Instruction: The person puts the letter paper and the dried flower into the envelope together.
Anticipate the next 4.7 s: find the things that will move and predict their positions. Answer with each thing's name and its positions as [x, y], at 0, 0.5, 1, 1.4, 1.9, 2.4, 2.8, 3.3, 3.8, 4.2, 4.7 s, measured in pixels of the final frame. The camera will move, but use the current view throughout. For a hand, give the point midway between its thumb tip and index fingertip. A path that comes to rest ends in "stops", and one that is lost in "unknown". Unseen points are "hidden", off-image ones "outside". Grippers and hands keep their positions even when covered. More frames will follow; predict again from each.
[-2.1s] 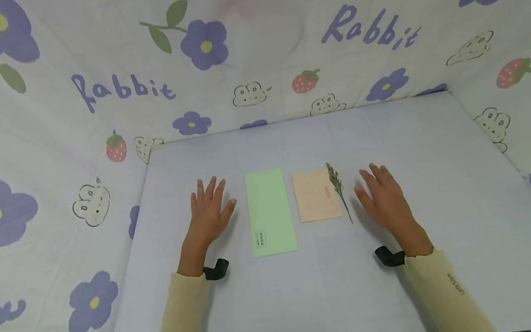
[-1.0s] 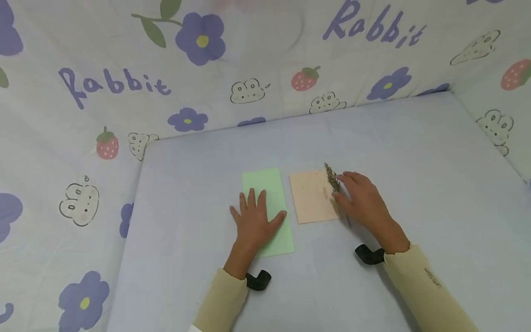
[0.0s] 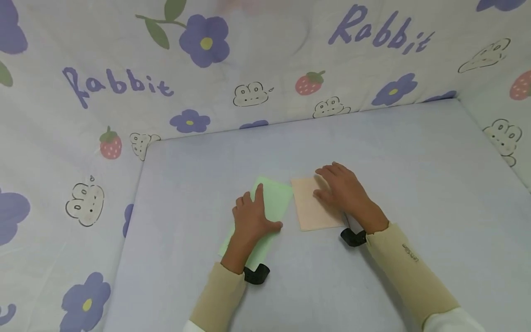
peach letter paper: [316, 203] [320, 204] [320, 203] [332, 178] [309, 172] [310, 176] [311, 177] [307, 179] [301, 183] stops
right hand: [317, 181] [312, 183] [318, 181] [339, 160] [325, 165] [324, 168] [324, 169] [318, 171] [310, 174] stops

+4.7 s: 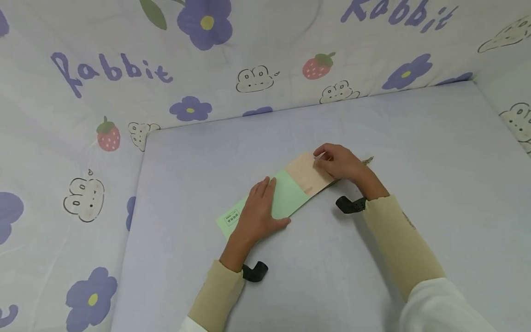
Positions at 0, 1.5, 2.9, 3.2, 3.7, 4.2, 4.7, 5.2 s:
dried flower sprig: [346, 174] [346, 174] [346, 174] [351, 178] [354, 177] [364, 171] [331, 179] [311, 189]
right hand: [315, 161] [311, 168] [350, 155] [361, 163] [362, 163] [363, 149] [337, 157] [313, 173]

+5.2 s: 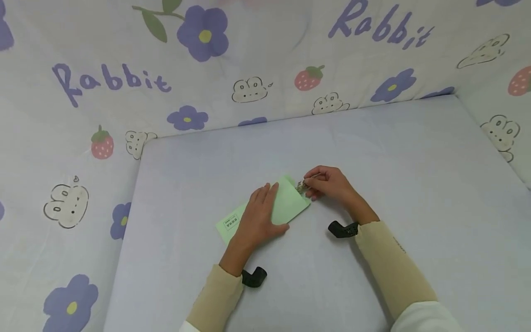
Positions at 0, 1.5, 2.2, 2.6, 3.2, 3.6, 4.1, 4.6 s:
left hand: [286, 201] [285, 199] [284, 199] [284, 199] [282, 198] [276, 187] [271, 177] [262, 176]
right hand: [306, 179] [305, 179] [302, 179] [304, 180] [298, 181] [310, 181] [315, 185] [317, 186]

